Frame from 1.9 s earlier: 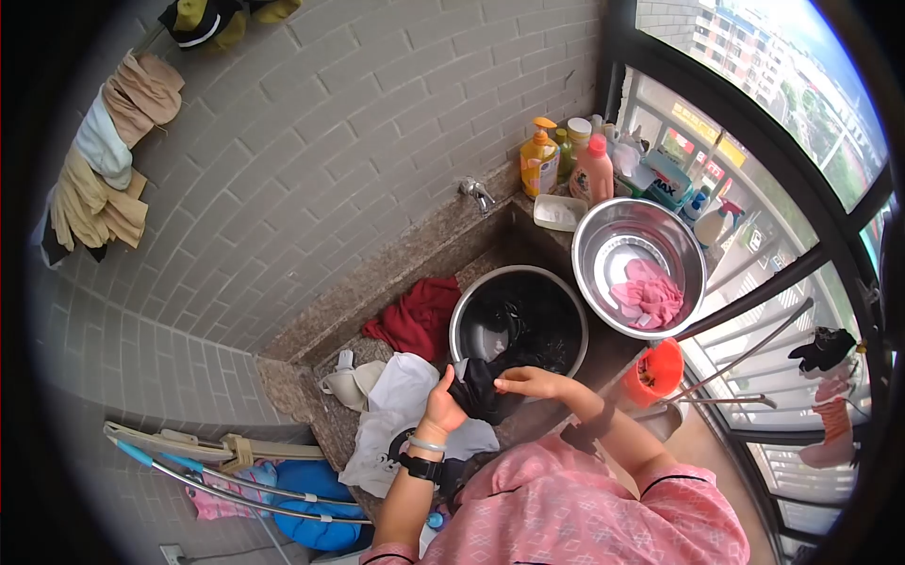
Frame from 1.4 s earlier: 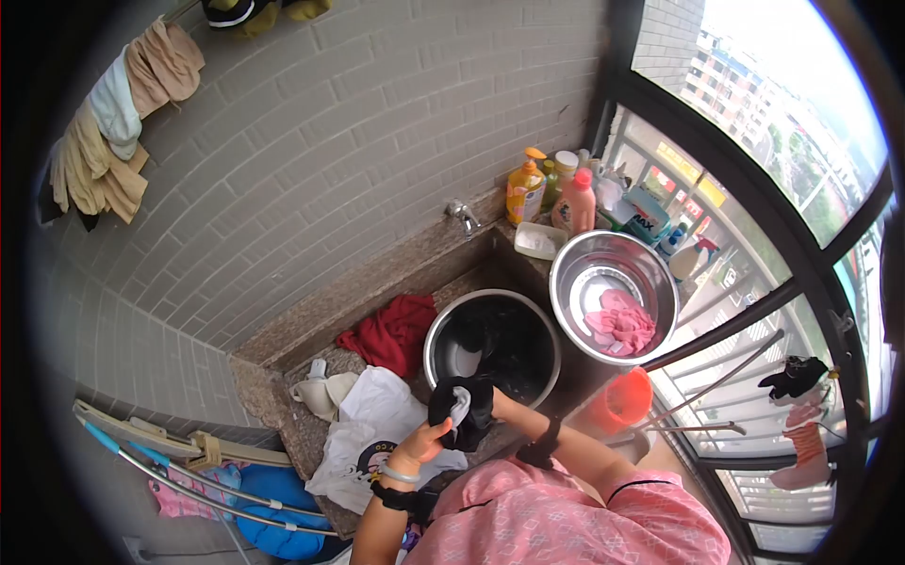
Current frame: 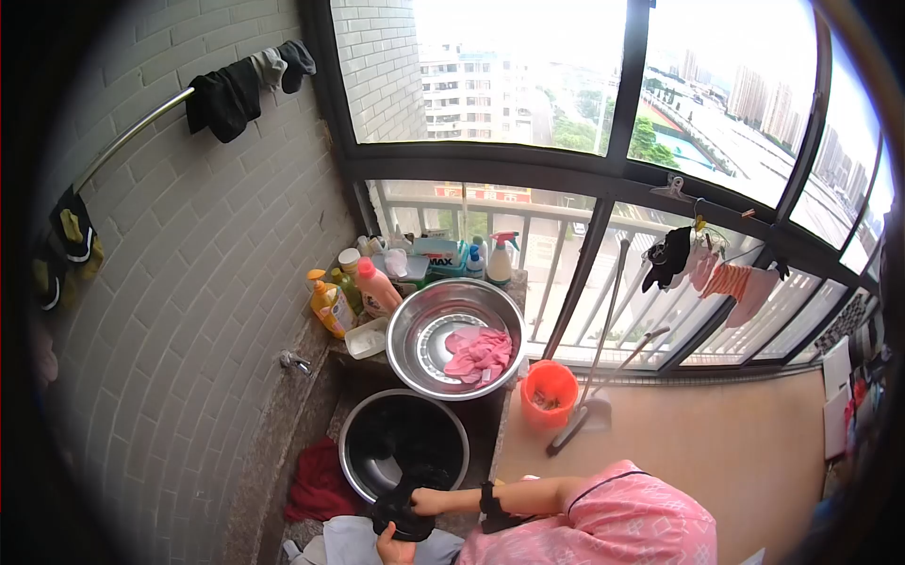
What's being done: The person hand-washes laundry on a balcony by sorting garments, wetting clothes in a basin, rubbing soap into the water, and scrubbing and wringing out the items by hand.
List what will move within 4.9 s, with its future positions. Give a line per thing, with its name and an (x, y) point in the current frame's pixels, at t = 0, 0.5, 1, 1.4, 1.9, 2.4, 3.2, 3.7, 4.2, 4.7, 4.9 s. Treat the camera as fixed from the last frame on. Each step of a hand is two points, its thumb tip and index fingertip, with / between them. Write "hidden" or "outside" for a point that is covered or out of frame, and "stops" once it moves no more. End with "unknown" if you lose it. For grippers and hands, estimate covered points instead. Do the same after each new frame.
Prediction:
black garment with white label: (400, 514) (403, 498) (359, 459) (374, 484) (369, 479) (277, 415) (267, 475) (318, 478) stops
long black garment: (419, 438) (419, 438) (419, 438) (419, 438) (419, 438) (419, 438) (419, 438) (398, 440) (364, 457) (275, 440) (228, 447)
left hand: (385, 518)/(388, 500) (429, 531)/(410, 508) (356, 530)/(358, 517) (339, 511)/(349, 495) (348, 519)/(340, 508) (353, 506)/(330, 504) (314, 525)/(307, 523) (349, 561)/(341, 557) (353, 557)/(344, 553) outside outside
right hand: (412, 507)/(413, 507) (380, 461)/(386, 462) (290, 409)/(289, 407) (398, 471)/(376, 442) (363, 442)/(359, 442) (188, 389)/(175, 396) (217, 432)/(222, 441) (404, 453)/(410, 422) (354, 431)/(348, 433) (236, 368)/(224, 372) (171, 372)/(157, 378)

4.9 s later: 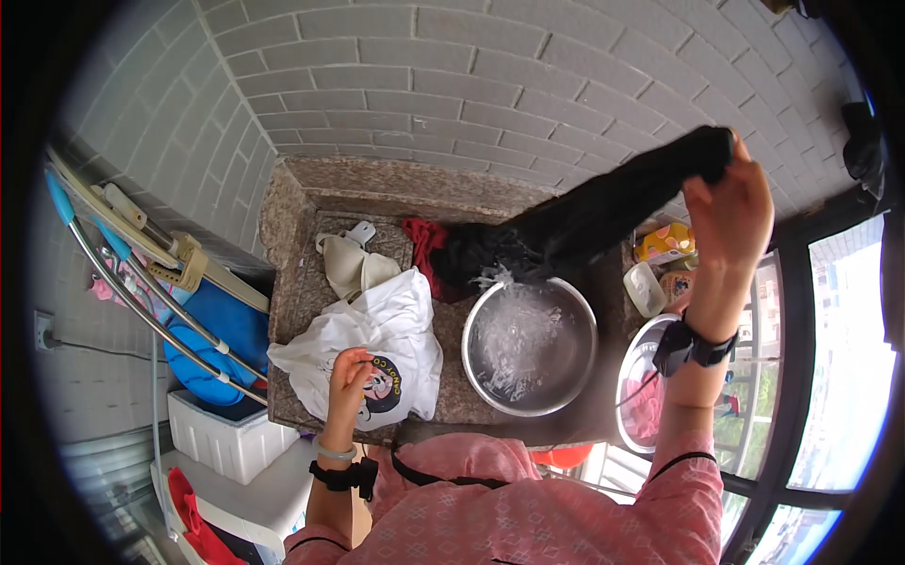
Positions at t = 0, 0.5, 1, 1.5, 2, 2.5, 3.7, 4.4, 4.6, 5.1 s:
long black garment: (597, 215) (467, 253) stops
white printed T-shirt: (365, 352) (365, 352) (365, 352) (365, 352) (369, 355) (394, 362) (563, 353) (519, 347) (520, 350) (538, 343)
left hand: (368, 363)/(364, 347) (370, 372)/(368, 358) (398, 377)/(395, 360) (334, 383)/(319, 368) (343, 401)/(312, 373) (329, 383)/(324, 374) (508, 378)/(517, 325) (392, 428)/(370, 390) (378, 442)/(354, 406) (384, 443)/(360, 411)
right hand: (734, 160)/(724, 130) (541, 269)/(546, 245) (567, 393)/(575, 390) (566, 375)/(564, 375) (558, 372)/(556, 368) (560, 387)/(559, 384) (542, 400)/(545, 396) (495, 389)/(502, 368) (507, 370)/(506, 363) (511, 375)/(519, 341)

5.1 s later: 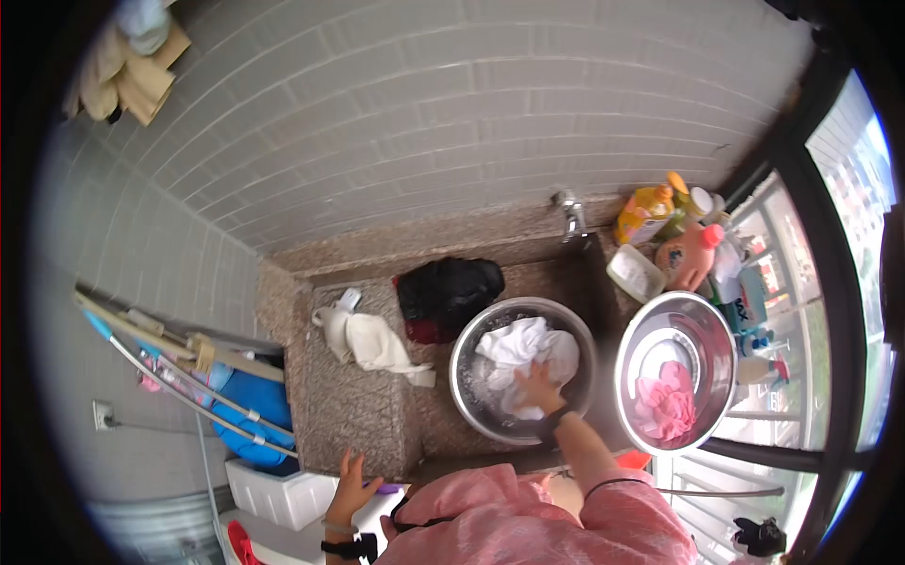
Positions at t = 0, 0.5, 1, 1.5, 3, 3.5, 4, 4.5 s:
white printed T-shirt: (526, 363) (523, 395) (504, 390) (476, 419) (348, 410) (346, 413) stops
white plastic soap dish: (635, 274) (635, 274) (635, 274) (635, 274) (632, 277) (547, 328) (520, 370) (514, 390)
left hand: (382, 479)/(360, 453) (381, 478)/(365, 454) (371, 483)/(351, 459) (399, 440)/(394, 417) (380, 406)/(360, 386) stops
right hand: (516, 399)/(518, 364) (535, 389)/(524, 374) (507, 412)/(504, 384) (489, 414)/(486, 395) (623, 280)/(619, 277) (552, 343)/(560, 321) (527, 392)/(545, 359) (544, 403)/(549, 382)

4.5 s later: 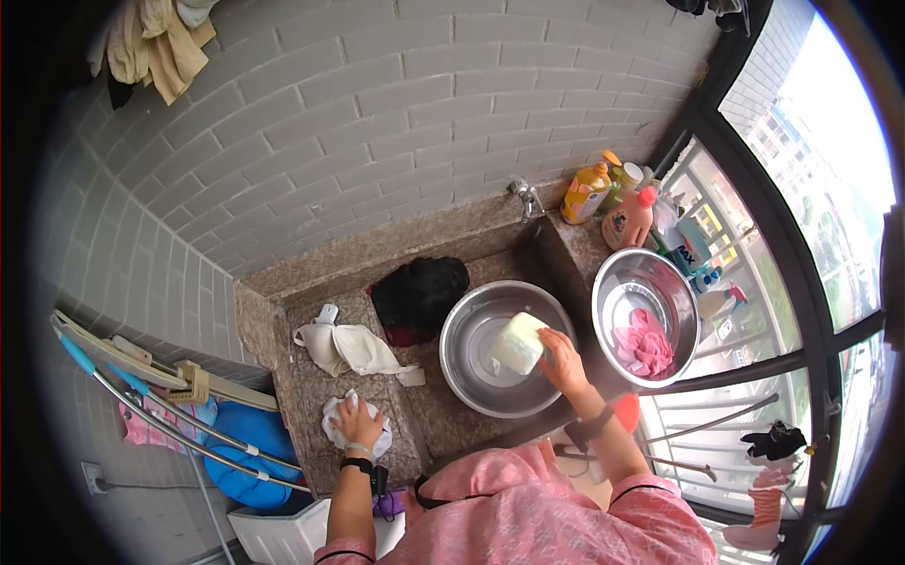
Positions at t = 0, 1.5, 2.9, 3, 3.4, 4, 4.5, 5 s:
right hand: (542, 358)/(544, 333) (530, 339)/(524, 335) (530, 348)/(528, 338) (536, 343)/(535, 334) (535, 348)/(545, 327) (538, 359)/(547, 342) (526, 349)/(521, 347) (532, 340)/(526, 337)

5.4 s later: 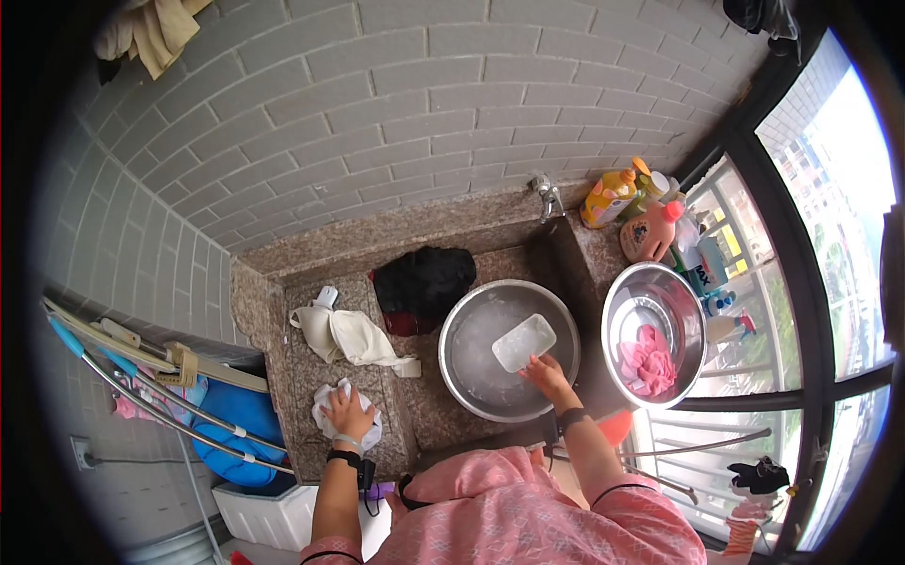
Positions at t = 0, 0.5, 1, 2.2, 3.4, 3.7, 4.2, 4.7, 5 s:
white plastic soap dish: (523, 343) (539, 337) (555, 327) (525, 340) (576, 280) (570, 268) (516, 342) (483, 384) (467, 369)
left hand: (372, 406)/(352, 385) (372, 405)/(353, 385) (371, 406)/(352, 385) (372, 406)/(352, 385) (374, 406)/(353, 387) (374, 406)/(353, 386) (408, 365)/(425, 346) (437, 382)/(471, 357) (433, 389)/(461, 358)
right hand: (532, 352)/(530, 349) (541, 349)/(538, 348) (560, 346)/(578, 328) (530, 353)/(527, 342) (580, 300)/(588, 286) (590, 285)/(575, 277) (554, 349)/(532, 323) (518, 398)/(533, 347) (474, 397)/(473, 353)

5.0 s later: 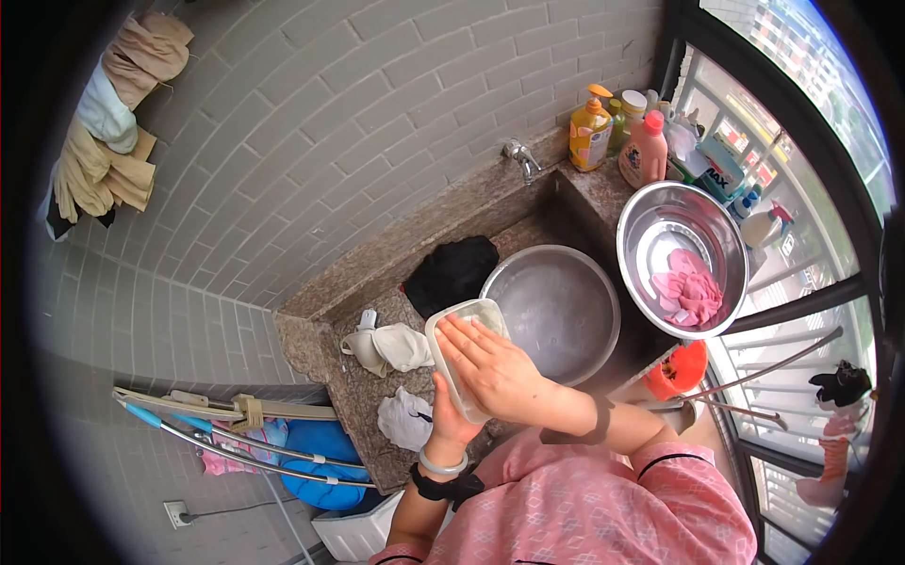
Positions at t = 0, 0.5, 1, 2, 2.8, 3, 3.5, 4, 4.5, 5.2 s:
white plastic soap dish: (464, 346) (473, 363) (466, 358) (515, 325) (509, 310) (510, 316) (512, 325) (519, 323) stops
left hand: (430, 371)/(461, 337) (429, 377)/(472, 353) (426, 375)/(465, 347) (505, 336)/(505, 320) (500, 307)/(500, 305) (497, 312)/(504, 313) (492, 320)/(506, 320) (502, 316)/(514, 316) stops
right hand: (464, 370)/(447, 329) (495, 421)/(464, 400) (496, 416)/(464, 393) (529, 346)/(517, 316) (569, 301)/(564, 292) (550, 315)/(548, 316) (523, 356)/(512, 339) (539, 345)/(522, 337) (558, 308)/(556, 302) (517, 331)/(515, 332)

